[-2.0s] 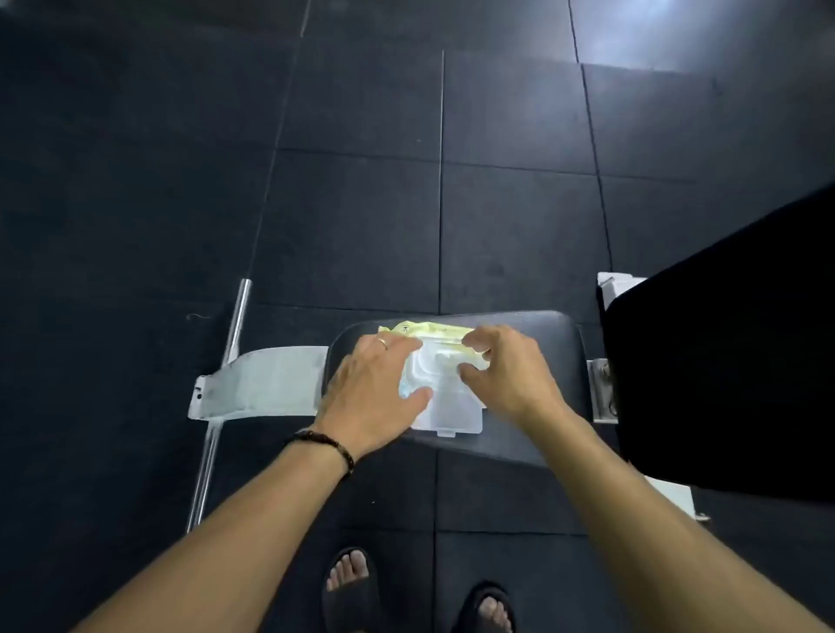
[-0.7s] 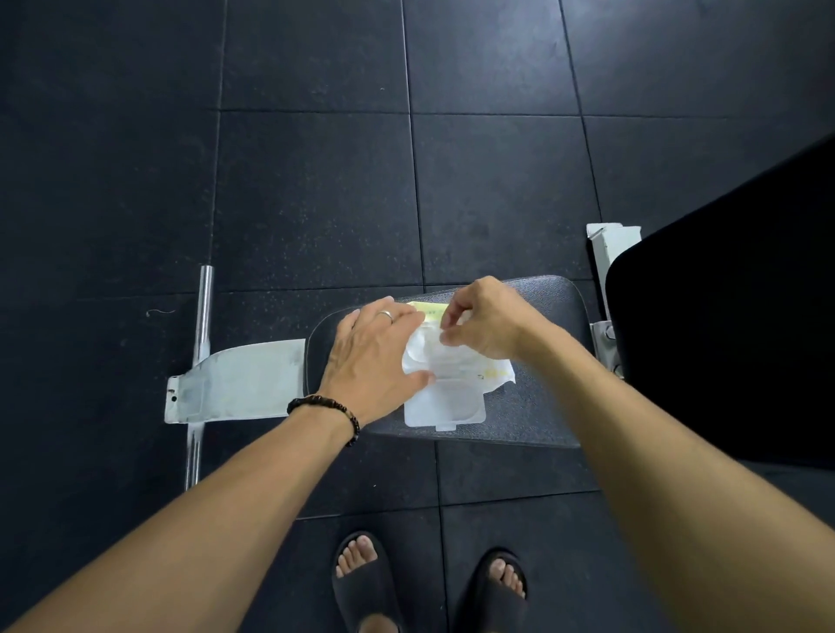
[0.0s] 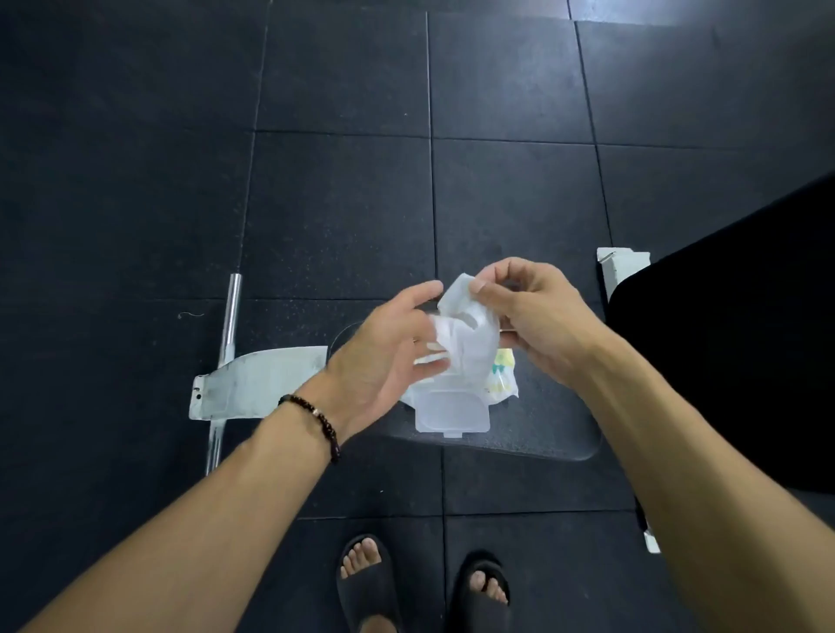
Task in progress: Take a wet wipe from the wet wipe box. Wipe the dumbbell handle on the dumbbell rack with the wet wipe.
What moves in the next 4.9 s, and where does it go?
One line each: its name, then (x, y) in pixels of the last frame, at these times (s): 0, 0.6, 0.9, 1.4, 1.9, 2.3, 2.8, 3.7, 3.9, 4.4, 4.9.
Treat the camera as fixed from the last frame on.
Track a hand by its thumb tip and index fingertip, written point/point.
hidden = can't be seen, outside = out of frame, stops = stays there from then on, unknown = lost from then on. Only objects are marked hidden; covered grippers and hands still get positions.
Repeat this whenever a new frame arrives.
white wet wipe: (465, 332) (193, 432) outside hidden hidden hidden hidden outside outside outside outside
left hand: (454, 332)/(457, 305) (167, 428)/(167, 406) outside unknown
right hand: (468, 285)/(474, 293) (276, 385)/(249, 377) outside unknown

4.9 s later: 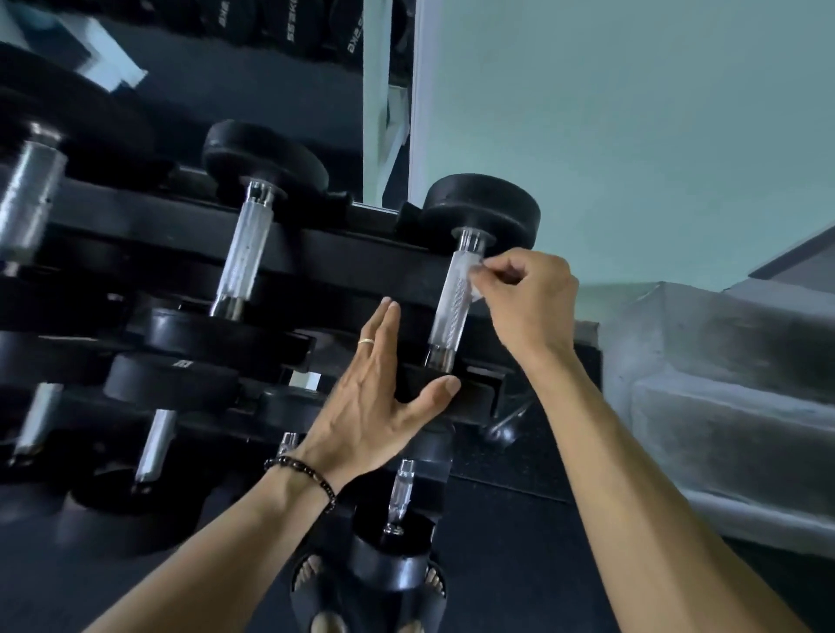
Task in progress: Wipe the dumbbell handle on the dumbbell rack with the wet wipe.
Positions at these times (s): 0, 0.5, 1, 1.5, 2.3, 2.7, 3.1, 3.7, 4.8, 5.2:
white wet wipe: (472, 275) (451, 346) (456, 332) (477, 264) (473, 291) (459, 338) (459, 352) (460, 336) (450, 346) (452, 349)
left hand: (454, 381)/(394, 294) (457, 382)/(395, 295) (479, 385)/(406, 287) (475, 385)/(403, 287) (476, 384)/(407, 290) (469, 381)/(403, 293) (465, 381)/(403, 293) (466, 379)/(406, 292) (459, 371)/(402, 294) (457, 374)/(405, 296)
right hand: (471, 264)/(470, 269) (450, 347)/(457, 352) (456, 329)/(461, 334) (481, 262)/(478, 258) (474, 296)/(471, 286) (459, 336)/(461, 331) (462, 344)/(459, 339) (460, 335)/(462, 324) (450, 355)/(435, 341) (455, 350)/(444, 336)

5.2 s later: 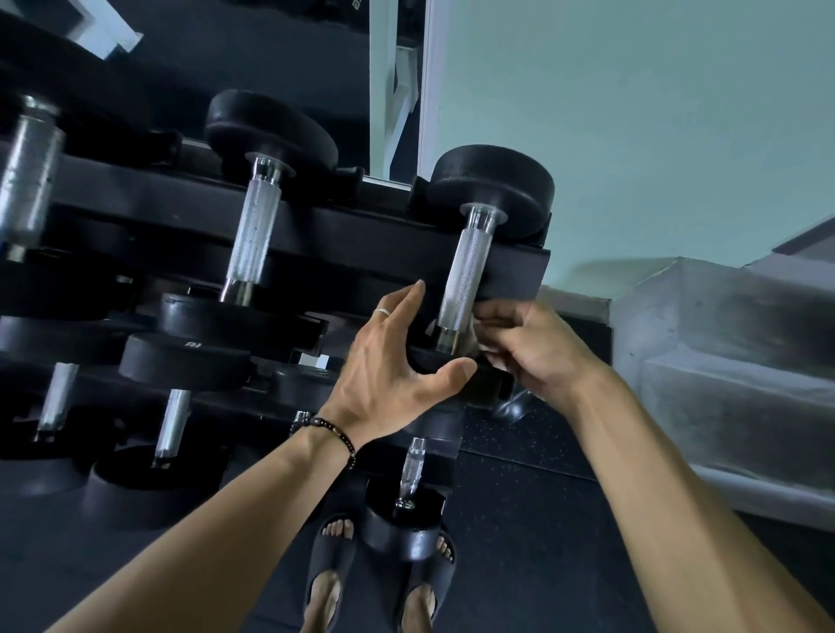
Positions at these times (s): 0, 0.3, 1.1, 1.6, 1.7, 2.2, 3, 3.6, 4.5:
white wet wipe: (467, 333) (498, 304) (484, 226) (485, 300) (486, 276) (491, 279) (479, 302) (467, 296) (476, 239)
left hand: (475, 362)/(419, 278) (486, 350)/(463, 287) (480, 234)/(484, 233) (473, 308)/(486, 312) (469, 275)/(489, 271) (475, 279)/(492, 278) (462, 301)/(472, 302) (468, 302)/(462, 293) (471, 243)/(477, 235)
right hand: (470, 333)/(459, 320) (511, 305)/(509, 285) (473, 320)/(484, 322) (476, 325)/(476, 329) (478, 328)/(478, 330) (478, 322)/(490, 327) (502, 337)/(505, 330) (504, 322)/(498, 317) (457, 336)/(485, 334)

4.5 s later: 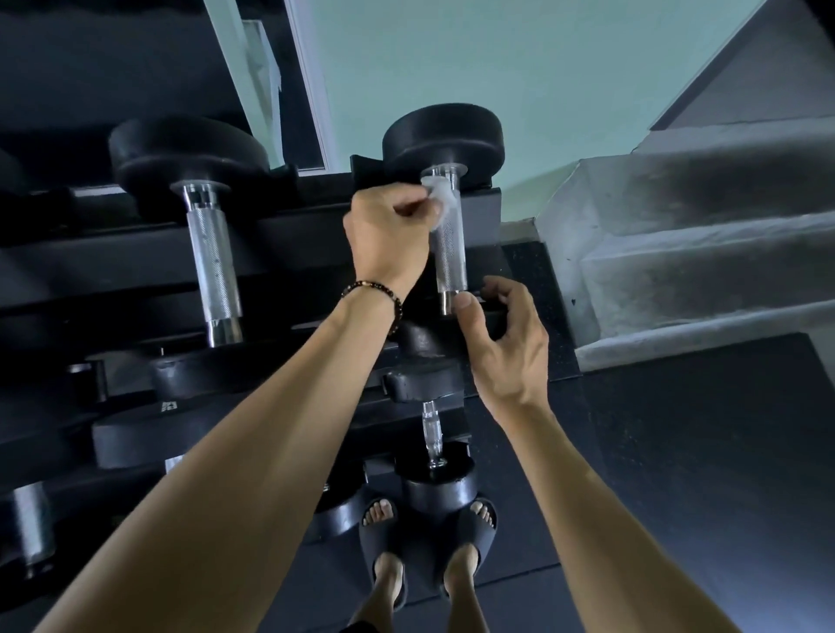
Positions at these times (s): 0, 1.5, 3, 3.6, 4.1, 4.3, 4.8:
white wet wipe: (440, 198) (436, 240) (435, 245) (443, 284) (433, 282) (415, 281) (282, 332)
left hand: (437, 204)/(440, 195) (437, 238)/(427, 251) (435, 267)/(447, 246) (428, 305)/(454, 290) (420, 298)/(442, 291) (403, 301)/(423, 275) (276, 337)/(283, 334)
right hand: (465, 292)/(477, 283) (471, 290)/(480, 282) (503, 295)/(487, 276) (503, 294)/(486, 276) (494, 294)/(481, 276) (456, 295)/(459, 274) (280, 331)/(265, 338)

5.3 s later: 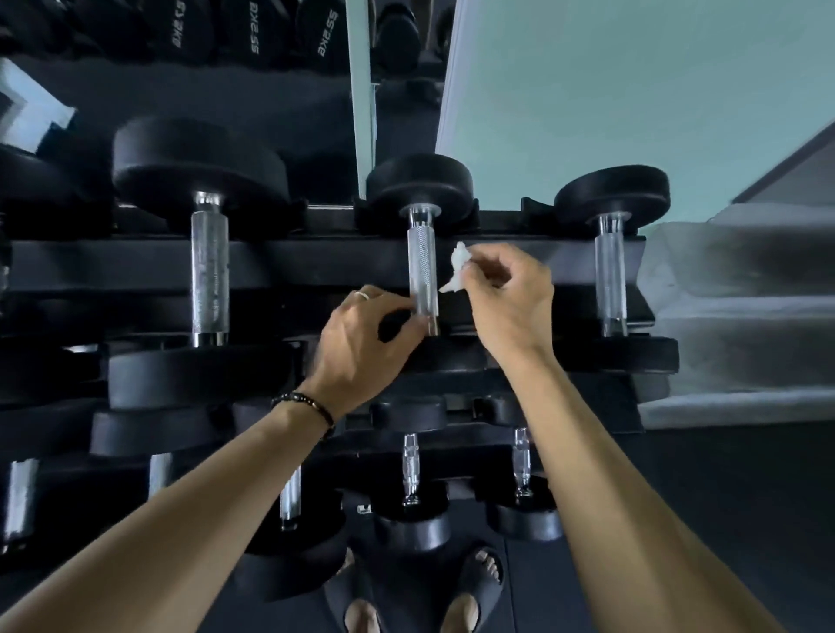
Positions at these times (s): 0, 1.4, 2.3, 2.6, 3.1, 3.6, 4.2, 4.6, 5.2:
white wet wipe: (458, 266) (433, 315) (440, 280) (441, 280) (444, 318) (440, 267) (430, 265) (414, 271) (449, 313)
right hand: (470, 264)/(460, 251) (438, 326)/(439, 326) (437, 278)/(427, 270) (438, 282)/(432, 290) (441, 323)/(432, 325) (436, 279)/(423, 269) (435, 282)/(406, 269) (435, 294)/(405, 278) (450, 315)/(436, 308)

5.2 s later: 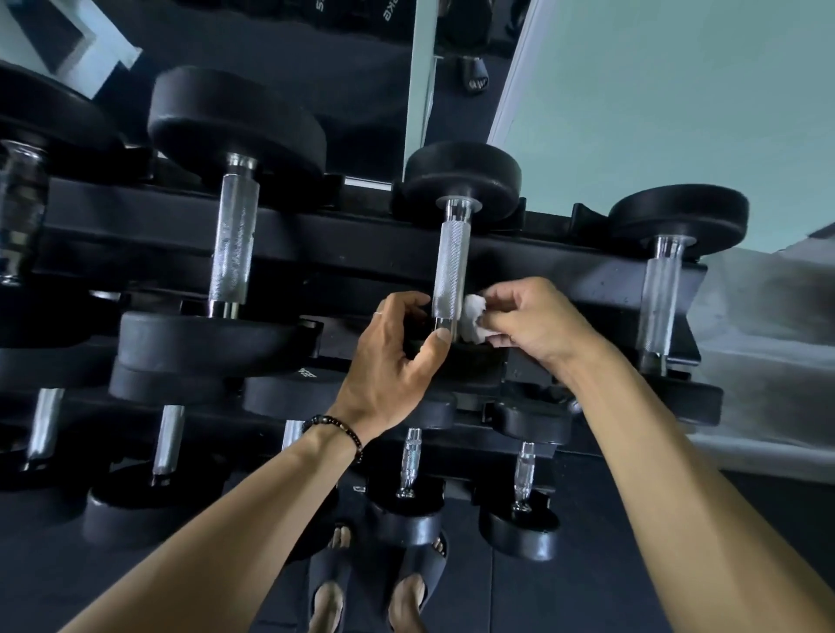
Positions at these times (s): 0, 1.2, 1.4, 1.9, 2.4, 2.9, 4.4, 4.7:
white wet wipe: (474, 318) (452, 228) (452, 254) (471, 253) (470, 292) (451, 318) (447, 274) (466, 212)
left hand: (443, 328)/(432, 308) (460, 232)/(452, 245) (455, 265)/(453, 262) (468, 256)/(475, 256) (469, 298)/(464, 292) (447, 325)/(441, 322) (453, 284)/(448, 274) (464, 213)/(466, 208)
right hand: (475, 321)/(461, 311) (489, 324)/(473, 306) (491, 325)/(469, 309) (497, 321)/(472, 307) (497, 325)/(473, 309) (493, 326)/(476, 309) (447, 323)/(484, 312) (448, 325)/(482, 313)

